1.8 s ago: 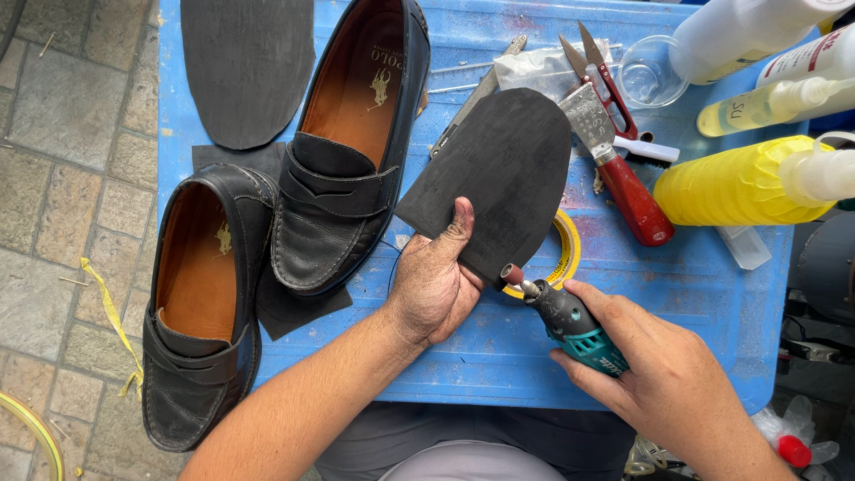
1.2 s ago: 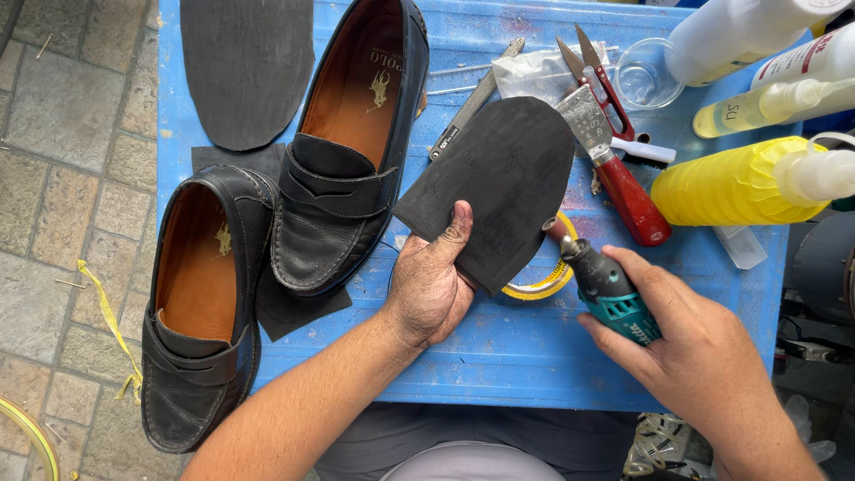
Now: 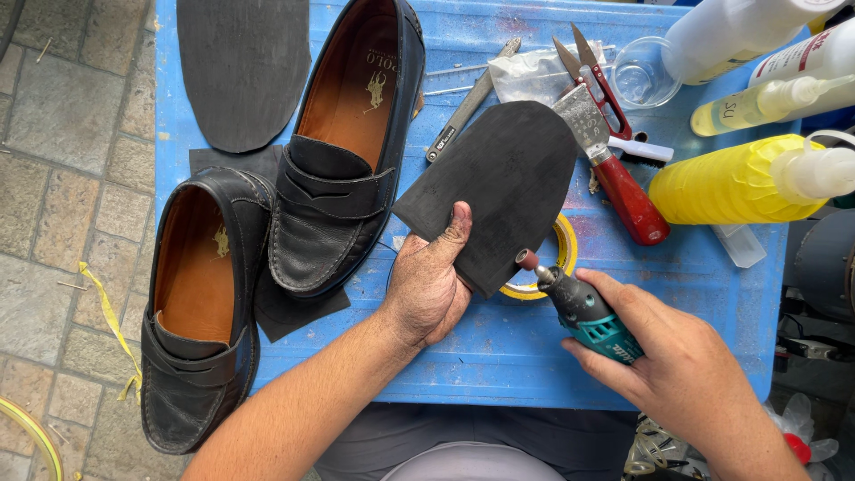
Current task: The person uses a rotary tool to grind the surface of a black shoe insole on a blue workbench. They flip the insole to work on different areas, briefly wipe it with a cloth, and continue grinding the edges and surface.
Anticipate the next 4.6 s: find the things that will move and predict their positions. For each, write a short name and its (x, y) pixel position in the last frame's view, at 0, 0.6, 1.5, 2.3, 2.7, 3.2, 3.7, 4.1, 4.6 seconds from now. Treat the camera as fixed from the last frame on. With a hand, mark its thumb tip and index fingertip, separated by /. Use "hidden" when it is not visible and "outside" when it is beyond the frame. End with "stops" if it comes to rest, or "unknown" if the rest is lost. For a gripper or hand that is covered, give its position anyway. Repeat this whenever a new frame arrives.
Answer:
teal rotary tool: (598, 327) (605, 325) (617, 297) (609, 301) (614, 301) (604, 305) (602, 312) (620, 302) (607, 313)
left hand: (462, 203)/(503, 193) (455, 201)/(497, 194) (454, 204)/(477, 192) (453, 204)/(480, 190) (454, 205)/(473, 191) (455, 205)/(479, 192) stops
right hand: (572, 356)/(586, 273) (577, 354)/(591, 274) (580, 318)/(626, 236) (575, 324)/(604, 245) (579, 328)/(609, 246) (570, 329)/(598, 249) (570, 334)/(594, 254) (585, 328)/(615, 244) (574, 340)/(596, 257)

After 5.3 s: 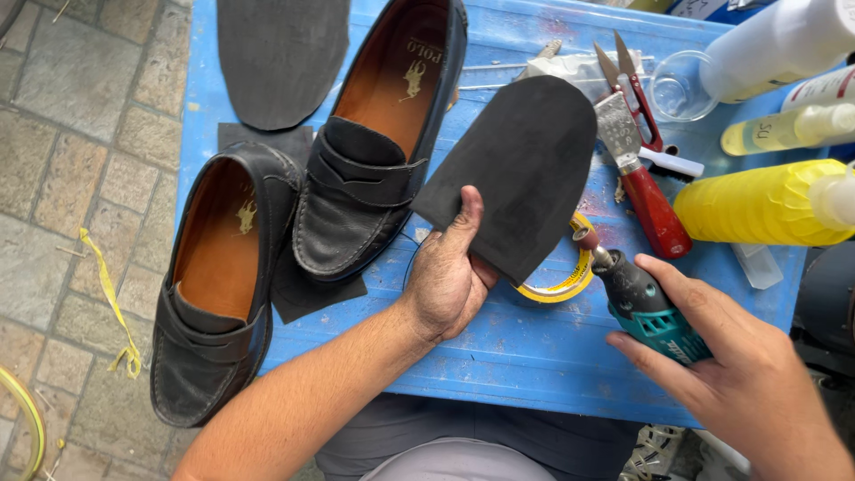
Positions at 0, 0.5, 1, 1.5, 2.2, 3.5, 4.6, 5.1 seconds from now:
teal rotary tool: (652, 318) (654, 291) (625, 290) (615, 307) (623, 300) (626, 305) (586, 325) (627, 285)
left hand: (467, 188)/(517, 188) (493, 171)/(531, 171) (483, 194)/(511, 195) (481, 195)/(507, 190) (486, 198)/(505, 182) (487, 194)/(502, 177) (489, 193)/(511, 196) (485, 198)/(504, 195)
right hand: (624, 348)/(650, 256) (618, 317)/(644, 222) (586, 314)/(618, 224) (583, 332)/(610, 242) (591, 327)/(616, 234) (589, 328)/(616, 244) (562, 353)/(572, 266) (591, 309)/(625, 228)

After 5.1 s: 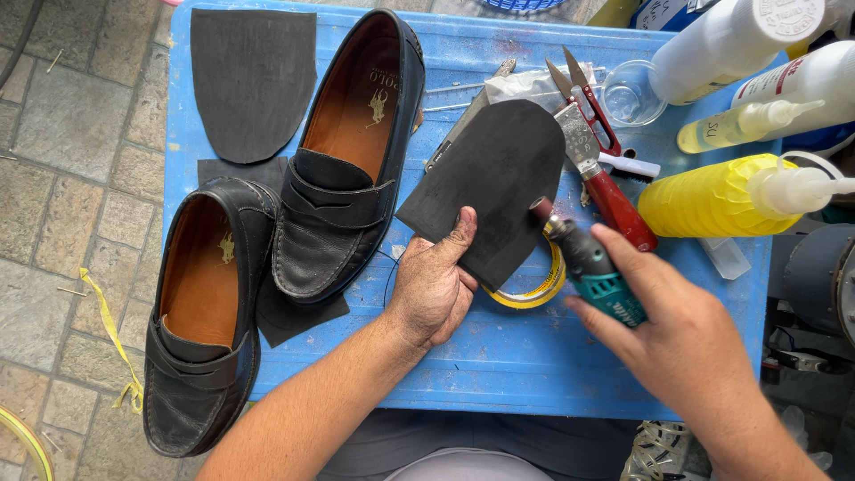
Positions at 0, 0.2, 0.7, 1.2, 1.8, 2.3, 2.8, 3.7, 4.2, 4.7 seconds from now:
black rubber insole piece: (489, 190) (492, 190) (491, 184) (488, 183) (487, 183) (484, 185) (484, 182) (481, 187) (460, 253) (453, 255)
teal rotary tool: (604, 285) (571, 322) (577, 315) (592, 299) (583, 300) (563, 321) (578, 317) (618, 306) (608, 319) (589, 324)
left hand: (461, 211)/(482, 206) (464, 206)/(491, 202) (461, 207)/(484, 196) (460, 210)/(479, 199) (459, 215)/(476, 202) (463, 204)/(485, 211) (459, 207)/(479, 199) (451, 203)/(474, 193) (449, 271)/(457, 245) (439, 275)/(450, 251)
right hand: (572, 311)/(596, 229) (550, 350)/(558, 265) (548, 340)/(561, 258) (562, 326)/(585, 240) (556, 325)/(576, 238) (543, 354)/(545, 268) (550, 344)/(559, 259) (581, 334)/(607, 248) (579, 345)/(597, 266) (555, 347)/(573, 265)

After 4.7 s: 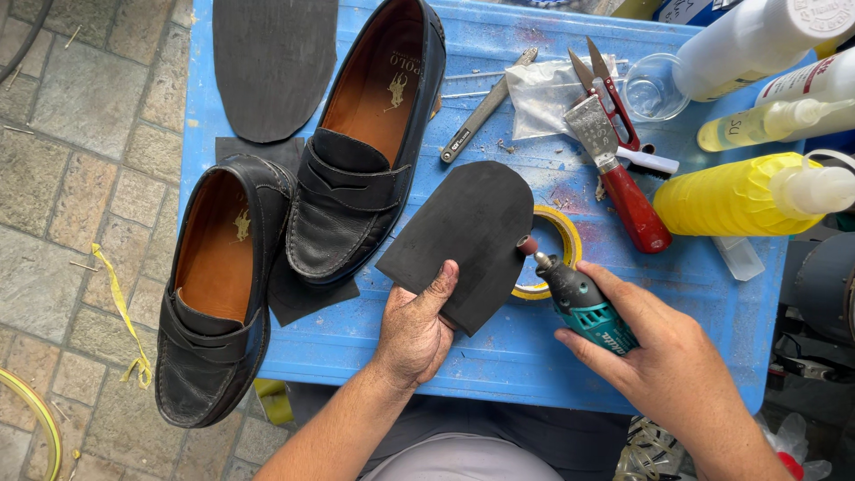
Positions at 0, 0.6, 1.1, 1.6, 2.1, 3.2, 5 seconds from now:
black rubber insole piece: (464, 244) (467, 251) (510, 263) (530, 269) (559, 226) stops
teal rotary tool: (597, 319) (648, 331) (619, 336) (653, 340) (629, 307) (580, 296) (667, 326)
left hand: (448, 264)/(459, 241) (412, 265)/(456, 237) (472, 294)/(469, 269) (452, 235)/(480, 237) (503, 261)/(489, 219) (609, 397)/(556, 264) (573, 335)/(591, 280)
right hand: (561, 341)/(584, 260) (600, 351)/(618, 292) (599, 370)/(565, 289) (644, 386)/(590, 296) (595, 322)/(600, 263) (573, 324)/(603, 257) unknown

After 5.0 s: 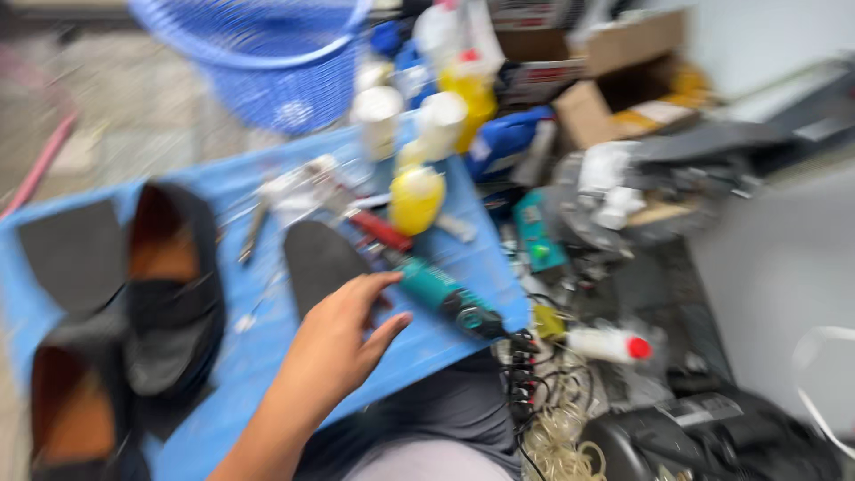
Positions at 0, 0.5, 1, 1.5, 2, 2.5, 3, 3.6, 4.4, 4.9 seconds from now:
blue and gray cloth: hidden hidden hidden (292, 364) (271, 308) (355, 313) (379, 339) (282, 244) (290, 242) (263, 268)
left hand: (397, 328)/(389, 287) (388, 315)/(379, 270) (363, 299)/(344, 261) (336, 313)/(314, 261) (260, 295)/(238, 278) (403, 327)/(388, 318) (421, 322)/(402, 308) (156, 259)/(260, 215) (232, 203)/(294, 180) (263, 266)/(259, 232)

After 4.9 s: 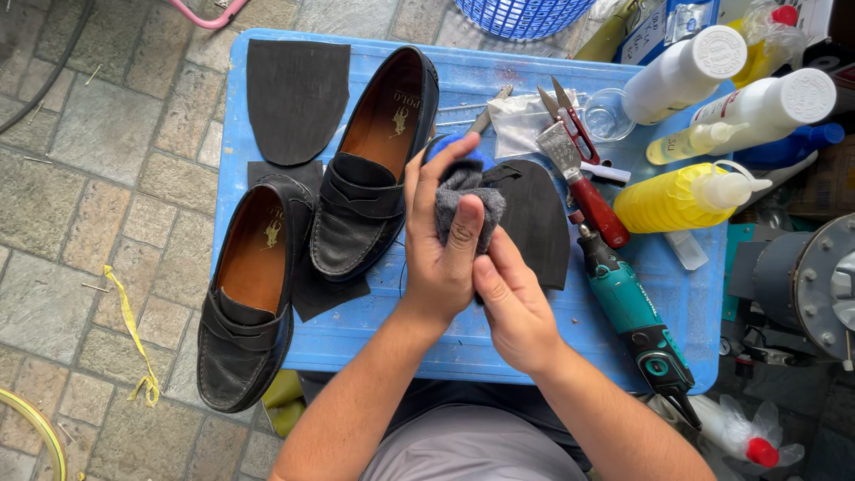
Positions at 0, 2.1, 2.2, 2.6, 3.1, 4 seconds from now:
blue and gray cloth: (464, 198) hidden hidden (488, 346) (483, 297) (487, 233)
left hand: (484, 205)/(480, 157) outside unknown
right hand: (497, 260)/(471, 215) (564, 294)/(555, 272) (569, 295)/(558, 275) (588, 327)/(559, 269) (478, 327)/(488, 285) (466, 244)/(480, 228)

